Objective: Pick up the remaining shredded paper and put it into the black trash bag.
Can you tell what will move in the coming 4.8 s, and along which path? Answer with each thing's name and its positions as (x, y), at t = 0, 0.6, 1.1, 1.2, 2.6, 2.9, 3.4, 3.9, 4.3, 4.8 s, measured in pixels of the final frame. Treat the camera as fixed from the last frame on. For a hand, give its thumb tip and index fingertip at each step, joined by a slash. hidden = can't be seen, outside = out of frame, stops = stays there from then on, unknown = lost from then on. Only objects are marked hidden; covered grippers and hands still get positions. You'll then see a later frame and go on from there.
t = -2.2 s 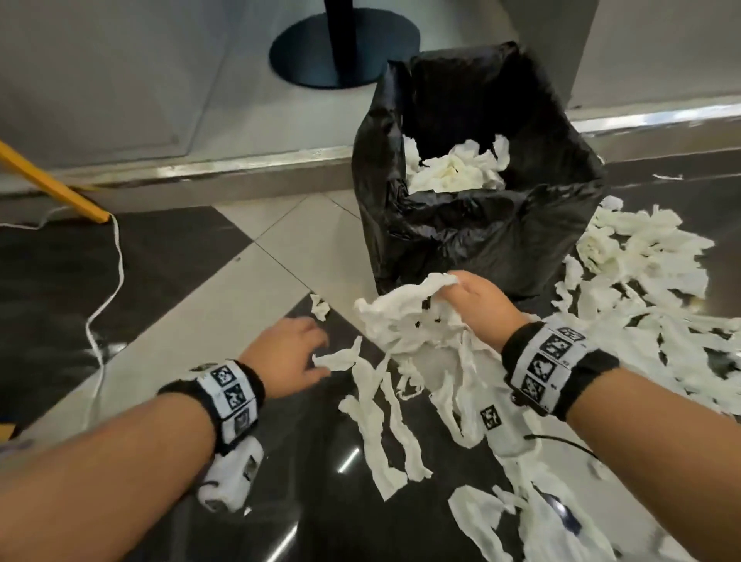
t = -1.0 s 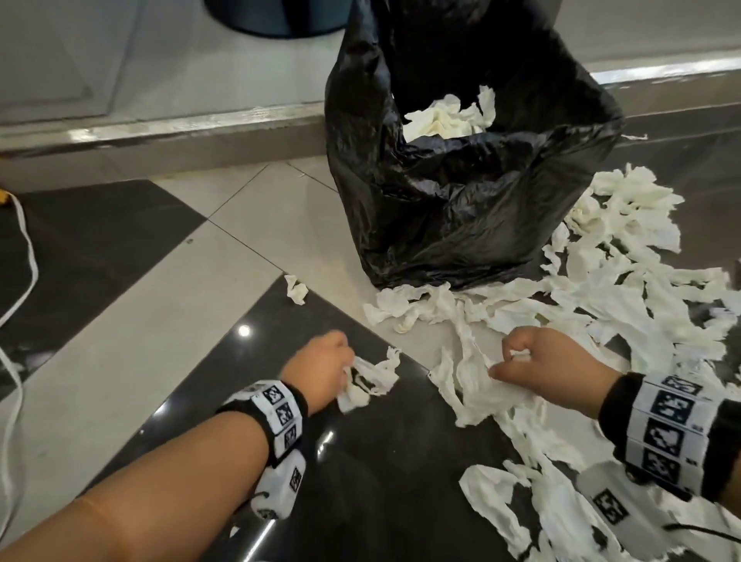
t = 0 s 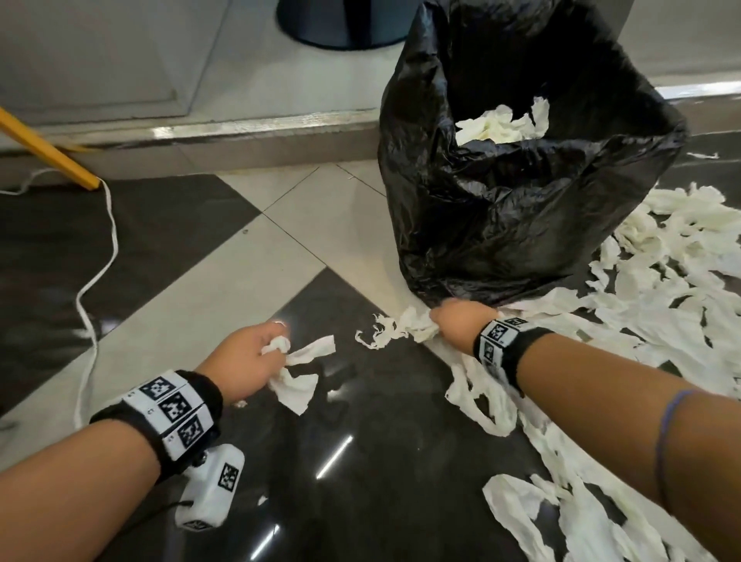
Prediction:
curled white paper strip: (513, 508) (513, 508) (513, 508) (513, 508) (513, 508) (528, 543) (477, 489) (445, 435) (529, 458) (524, 406)
crumpled wad of shredded paper: (591, 510) (591, 510) (591, 510) (591, 510) (591, 510) (591, 510) outside (608, 538) (713, 469) outside

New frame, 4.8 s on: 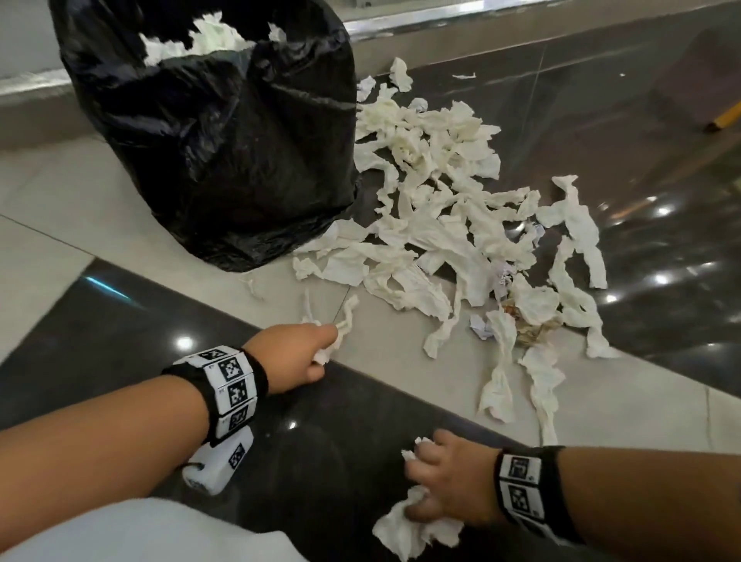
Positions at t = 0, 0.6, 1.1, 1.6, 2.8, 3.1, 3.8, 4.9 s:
curled white paper strip: (332, 341) (205, 383) (265, 361) hidden outside hidden hidden hidden
crumpled wad of shredded paper: (415, 521) (364, 278) (399, 300) (399, 320) (384, 180) outside hidden hidden
stained paper scrap bunch: (530, 319) (530, 319) (530, 319) (530, 319) (530, 319) (530, 319) (530, 319) (560, 210)
twisted white paper strip: (542, 388) (542, 388) (542, 388) (542, 388) (542, 388) (542, 388) (542, 388) (617, 353)
left hand: (325, 366)/(326, 350) (208, 403)/(194, 397) (250, 387)/(277, 346) (304, 278)/(339, 257) outside outside (294, 205)/(302, 205) (543, 395)/(561, 380)
right hand: (472, 523)/(437, 517) (389, 293)/(382, 283) (393, 295)/(397, 293) (413, 328)/(373, 283) (367, 179)/(370, 179) outside (419, 105)/(406, 97) (560, 212)/(575, 225)

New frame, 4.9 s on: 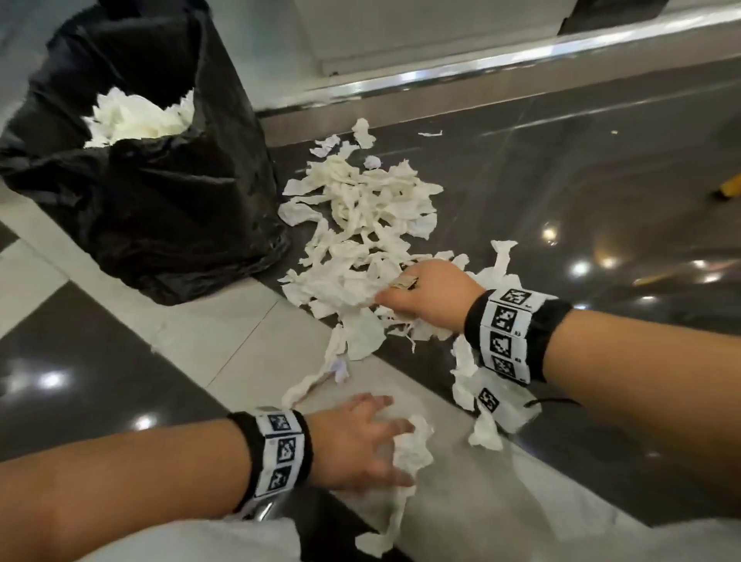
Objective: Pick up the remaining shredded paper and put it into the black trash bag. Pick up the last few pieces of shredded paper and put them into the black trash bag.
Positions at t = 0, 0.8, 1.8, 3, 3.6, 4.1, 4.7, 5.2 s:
stained paper scrap bunch: (388, 295) (429, 382) (380, 407) outside (165, 124) (165, 124) hidden hidden
twisted white paper strip: (408, 458) (359, 372) (328, 384) (289, 402) (210, 233) (115, 17) (69, 124) (69, 124)
left hand: (363, 482)/(397, 470) (342, 398)/(340, 381) (311, 441)/(330, 411) (282, 453)/(286, 429) (192, 247)/(188, 238) (123, 73)/(113, 11) (291, 353)/(300, 347) (386, 349)/(397, 334)
right hand: (373, 299)/(402, 312) (454, 447)/(465, 428) (379, 447)/(370, 430) (118, 2)/outside (309, 184)/(274, 175) (500, 315)/(456, 279) (497, 318)/(474, 315) (522, 320)/(498, 302)

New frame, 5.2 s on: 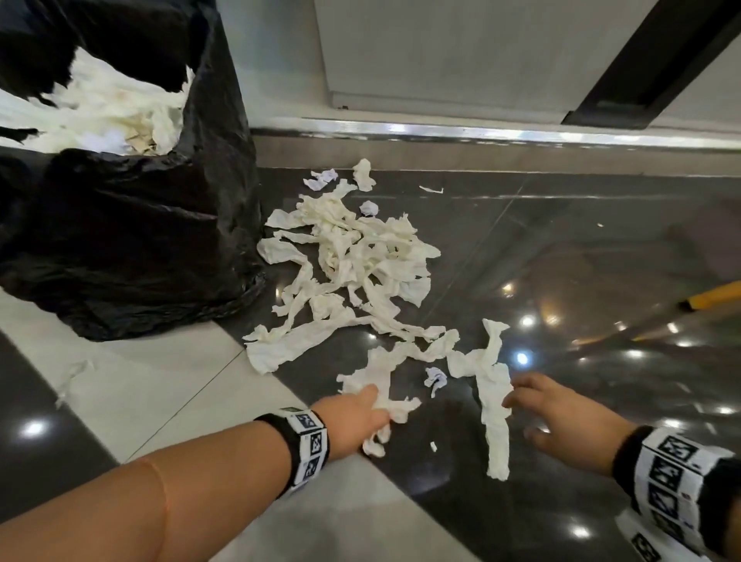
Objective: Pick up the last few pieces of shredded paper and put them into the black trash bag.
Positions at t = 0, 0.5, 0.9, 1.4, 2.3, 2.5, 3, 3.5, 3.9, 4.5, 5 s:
handful of white paper shreds: (380, 394) (284, 380) (240, 385) (306, 353) (175, 135) outside (69, 89) hidden hidden hidden hidden
wide white paper strip: (493, 394) (472, 373) (435, 338) (408, 298) (437, 294) (445, 274) (285, 35) (64, 77) hidden hidden hidden
bunch of thin paper strips: (299, 290) (299, 290) (299, 290) (299, 290) (299, 290) (299, 290) (299, 290) (299, 290) (304, 295) (316, 272) (278, 229)
tangled clump of shredded paper: (391, 257) (391, 257) (391, 257) (391, 257) (391, 257) (391, 257) (391, 257) (391, 257) (391, 257) (388, 280) (364, 264)
left hand: (362, 434)/(376, 415) (283, 409)/(280, 402) (243, 421)/(233, 418) (294, 384)/(306, 344) (153, 146)/(137, 163) outside (14, 22)/outside (176, 362)/(192, 353) (305, 349)/(328, 299) (316, 262)/(316, 259) (261, 229)/(268, 223)
right hand: (521, 430)/(495, 400) (474, 389)/(450, 366) (407, 384)/(396, 324) (395, 309)/(410, 297) (432, 315)/(438, 307) (429, 303)/(437, 295) (246, 63)/(275, 59) (149, 59)/outside (402, 242)/(378, 211) (392, 259)/(365, 236) (381, 263)/(372, 274)

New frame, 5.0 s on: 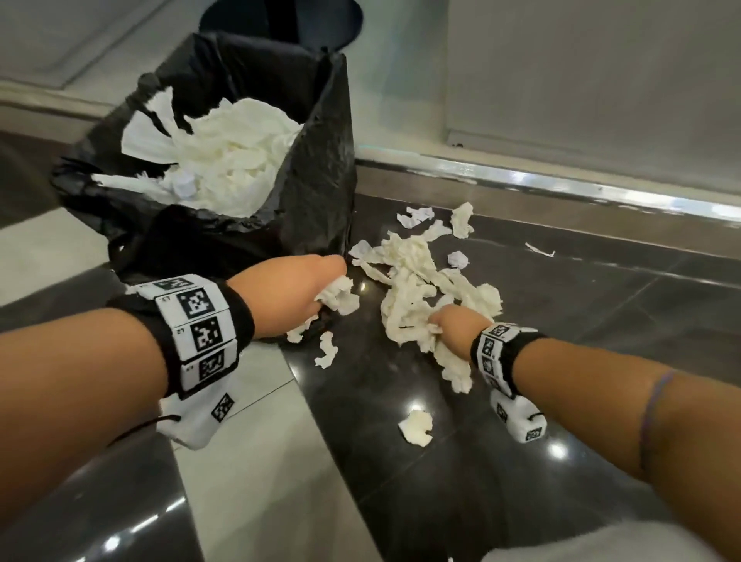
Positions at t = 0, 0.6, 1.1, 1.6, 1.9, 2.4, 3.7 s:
bunch of thin paper strips: (336, 297) (316, 178) (228, 150) hidden hidden hidden hidden
tangled clump of shredded paper: (434, 319) (459, 260) outside (262, 119) stops
small clump of shredded paper: (403, 257) (403, 257) (403, 257) (403, 257) (403, 257) (403, 257) (380, 270)
left hand: (321, 292)/(328, 289) (331, 139)/(311, 109) (186, 141)/(201, 112) (176, 167)/(185, 146) (316, 219)/(318, 221) (388, 444)/(366, 363) (347, 357)/(343, 354)
right hand: (448, 332)/(436, 341) (445, 271)/(450, 260) outside (399, 164)/(385, 133) (423, 279)/(425, 261) (434, 363)/(454, 302) (394, 271)/(394, 266)

